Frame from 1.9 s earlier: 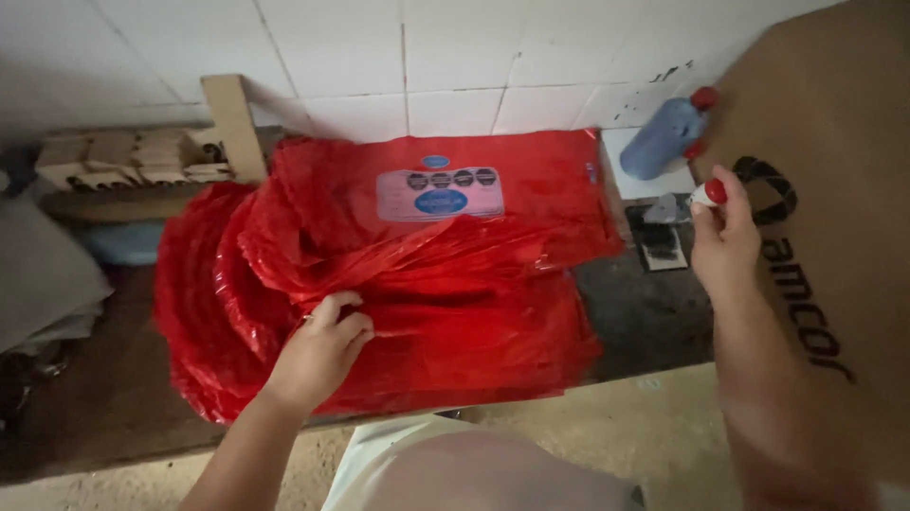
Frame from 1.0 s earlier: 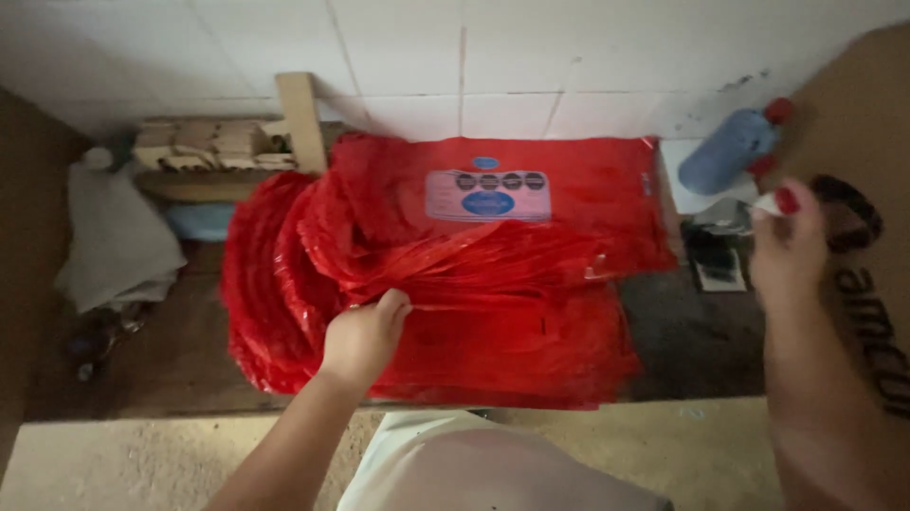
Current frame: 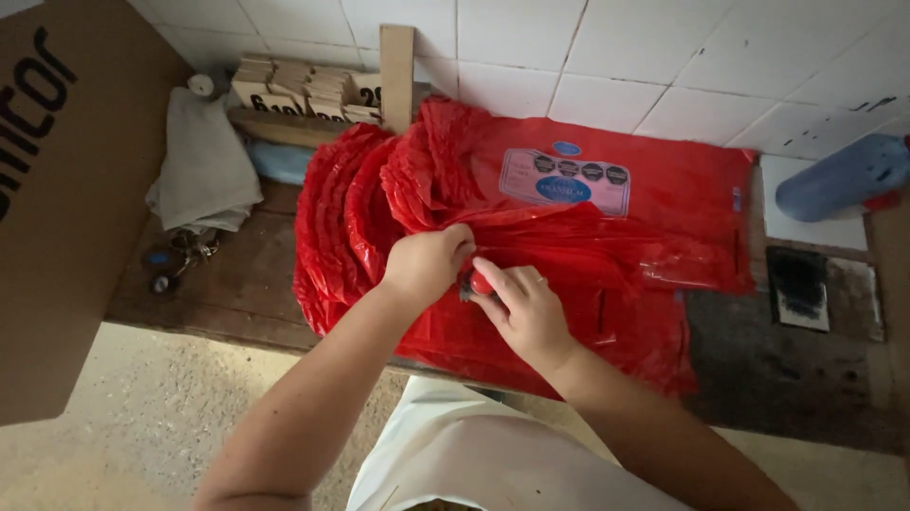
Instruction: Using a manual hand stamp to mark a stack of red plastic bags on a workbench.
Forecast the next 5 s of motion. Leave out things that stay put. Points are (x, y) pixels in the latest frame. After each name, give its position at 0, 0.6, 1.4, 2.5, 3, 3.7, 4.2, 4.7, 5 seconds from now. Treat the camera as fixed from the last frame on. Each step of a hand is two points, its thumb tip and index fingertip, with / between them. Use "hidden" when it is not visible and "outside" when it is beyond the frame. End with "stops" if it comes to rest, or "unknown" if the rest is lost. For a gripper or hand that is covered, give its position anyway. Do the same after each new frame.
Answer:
hand stamp with red and white handle: (475, 282) (621, 303) (544, 328) (547, 296) (644, 281) (616, 281) (862, 267) (836, 259) (845, 264)
left hand: (471, 247)/(466, 240) (467, 297)/(463, 268) (462, 285)/(467, 276) (517, 351)/(527, 335) (494, 311)/(491, 304) (481, 347)/(489, 321) (494, 306)/(494, 307) (488, 297)/(487, 292) (492, 285)/(487, 281)
right hand: (475, 296)/(476, 262) (637, 317)/(666, 270) (543, 342)/(549, 309) (547, 307)/(548, 266) (675, 271)/(686, 239) (639, 282)/(659, 239) (886, 275)/outside (855, 267)/(878, 235) (878, 272)/outside

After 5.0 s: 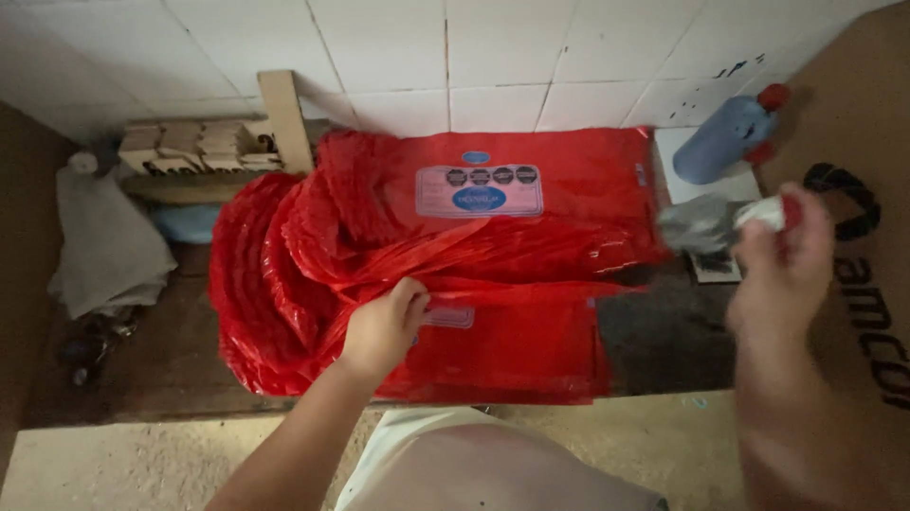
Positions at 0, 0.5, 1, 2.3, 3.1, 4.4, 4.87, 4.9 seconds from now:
hand stamp with red and white handle: (725, 221) (461, 338) (563, 309) (447, 343) (458, 352) (458, 305) (477, 346) (479, 347)
stack of red plastic bags: (438, 278) (438, 276) (435, 277) (404, 275) stops
left hand: (422, 303)/(417, 300) (429, 342)/(433, 310) (426, 350)/(421, 342) (409, 345)/(411, 340) (410, 318)/(411, 316) (398, 373)/(408, 343) (405, 355)/(406, 344) (405, 350)/(406, 344)
right hand: (752, 223)/(792, 191) (463, 351)/(459, 321) (578, 324)/(602, 269) (451, 352)/(457, 319) (469, 368)/(485, 333) (470, 306)/(479, 266) (493, 355)/(518, 317) (495, 357)/(519, 319)

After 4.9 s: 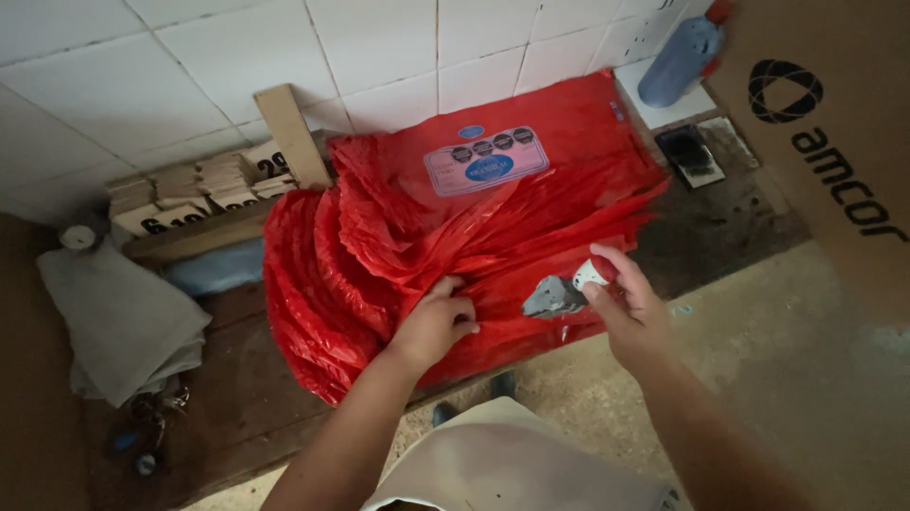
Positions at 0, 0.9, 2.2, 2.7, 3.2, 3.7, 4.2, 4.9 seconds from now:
hand stamp with red and white handle: (567, 290) (571, 240) (717, 112) (542, 297) (522, 271) (579, 268) (501, 297) (496, 304)
stack of red plastic bags: (458, 253) (462, 253) (488, 246) (489, 248) (478, 246) (465, 249) stops
left hand: (479, 324)/(476, 320) (487, 344)/(485, 306) (468, 303)/(463, 298) (457, 274)/(450, 272) (463, 298)/(455, 273) (478, 326)/(473, 320) (474, 321)/(471, 312) (465, 302)/(462, 288)
right hand: (588, 292)/(595, 253) (591, 233)/(595, 195) (732, 104)/(737, 79) (546, 308)/(538, 273) (538, 270)/(539, 230) (599, 266)/(611, 232) (499, 302)/(497, 272) (499, 316)/(496, 287)

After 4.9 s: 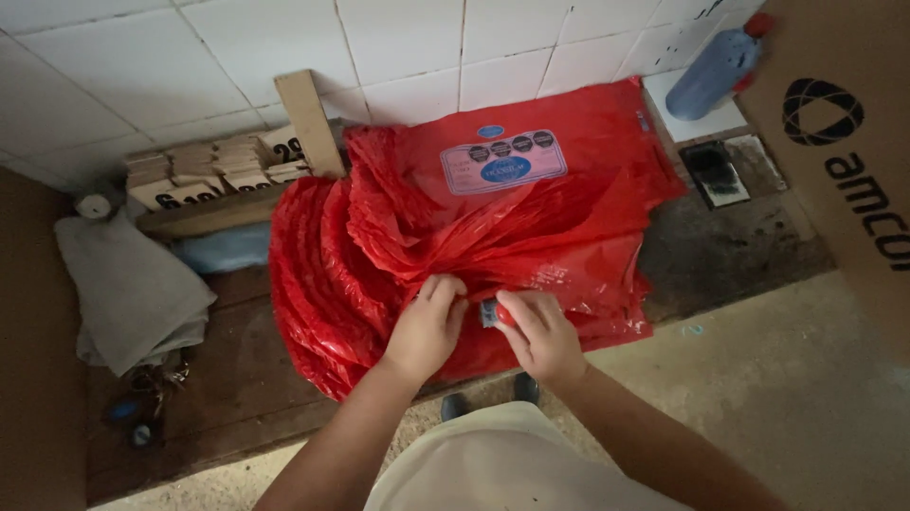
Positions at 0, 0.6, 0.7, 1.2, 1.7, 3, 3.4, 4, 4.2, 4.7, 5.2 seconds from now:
hand stamp with red and white handle: (496, 312) (542, 316) (510, 322) (551, 272) (498, 317) (641, 210) (765, 143) (739, 136) (758, 120) (523, 304) (575, 258)
stack of red plastic bags: (471, 253) (470, 252) (470, 252) (468, 254) (467, 258) (468, 256) (474, 256) (490, 251) (496, 253) (492, 253) (478, 255)
left hand: (466, 307)/(464, 292) (467, 314)/(464, 314) (462, 303)/(459, 304) (479, 335)/(475, 322) (474, 312)/(472, 300) (472, 364)/(470, 338) (467, 341)/(469, 337) (470, 325)/(468, 322) (469, 309)/(460, 308) (454, 286)/(445, 282) (475, 338)/(473, 321)
right hand: (498, 325)/(497, 295) (564, 315)/(569, 275) (517, 335)/(515, 305) (570, 265)/(578, 223) (501, 327)/(502, 296) (668, 208)/(676, 168) (783, 147)/(791, 113) (753, 137)/(756, 105) (776, 117)/(798, 84) (526, 319)/(522, 287) (595, 265)/(606, 215)

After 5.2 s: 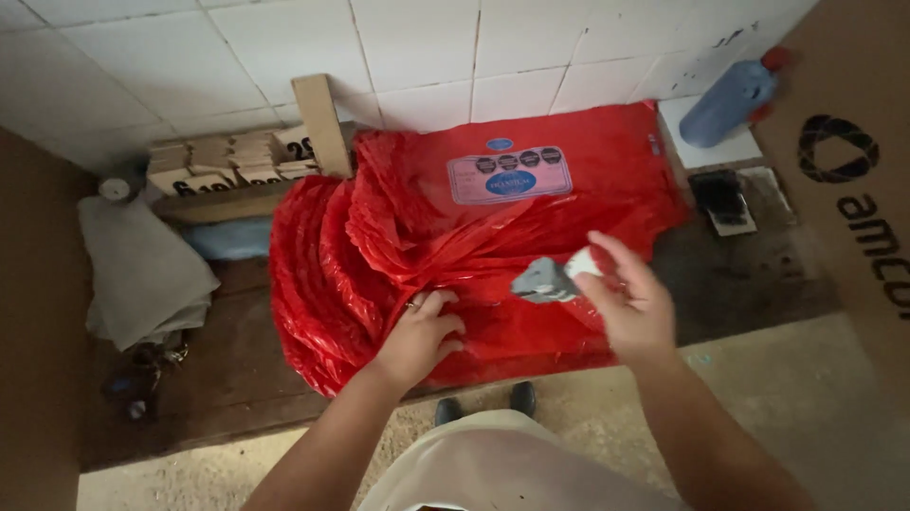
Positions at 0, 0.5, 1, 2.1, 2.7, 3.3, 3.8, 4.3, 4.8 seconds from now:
hand stamp with red and white handle: (562, 275) (491, 328) (573, 298) (775, 169) (745, 164) (685, 220) (486, 325) (562, 302) (477, 319)
stack of red plastic bags: (472, 264) (464, 264) (463, 265) (471, 266) (478, 266) (492, 264) (482, 262) (472, 265) (466, 261)
left hand: (462, 346)/(461, 329) (454, 311)/(453, 300) (466, 330)/(463, 328) (450, 350)/(455, 327) (452, 332)/(451, 335) (450, 305)/(451, 306) (446, 302)/(442, 290) (455, 351)/(457, 329) (456, 323)/(458, 307)
right hand: (580, 284)/(595, 236) (494, 338)/(495, 310) (598, 295)/(612, 257) (794, 172)/(806, 141) (760, 164)/(763, 133) (721, 208)/(733, 178) (490, 339)/(483, 311) (582, 301)/(597, 267) (480, 331)/(479, 300)

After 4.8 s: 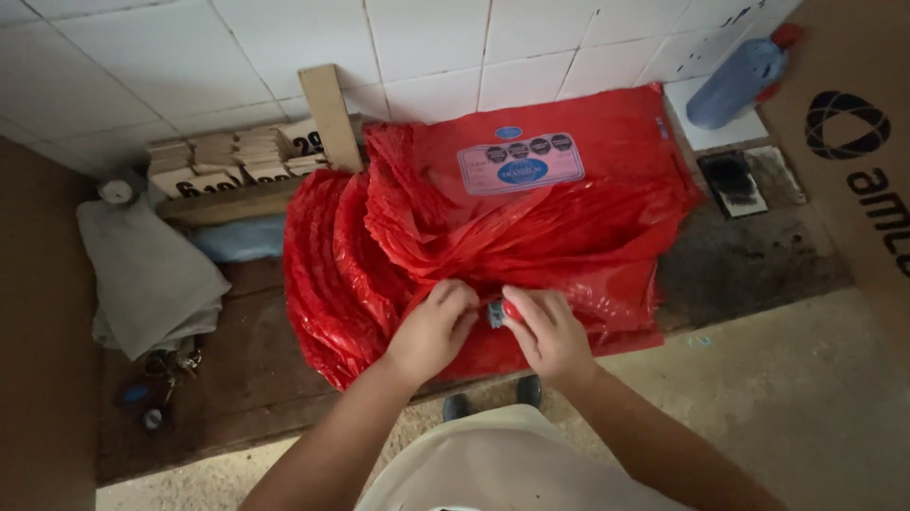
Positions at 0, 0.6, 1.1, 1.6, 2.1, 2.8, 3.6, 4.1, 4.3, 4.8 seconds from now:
hand stamp with red and white handle: (503, 311) (526, 316) (582, 256) (797, 160) (766, 141) (766, 160) (516, 311) (584, 271) (535, 325) (547, 262)
stack of red plastic bags: (485, 253) (483, 253) (480, 253) (480, 259) (487, 260) (504, 261) (496, 255) stops
left hand: (477, 316)/(479, 300) (464, 305)/(464, 299) (442, 315)/(459, 311) (468, 348)/(466, 305) (477, 348)/(452, 305) (465, 334)/(467, 333) (460, 307)/(451, 292) (474, 330)/(469, 321) (462, 304)/(457, 302) (473, 339)/(470, 319)
right hand: (507, 323)/(505, 292) (539, 327)/(542, 288) (612, 256)/(622, 215) (819, 163)/(825, 133) (784, 140)/(785, 112) (797, 154)/(814, 126) (519, 326)/(517, 293) (611, 269)/(618, 228) (547, 338)/(547, 298) (568, 257)/(571, 215)

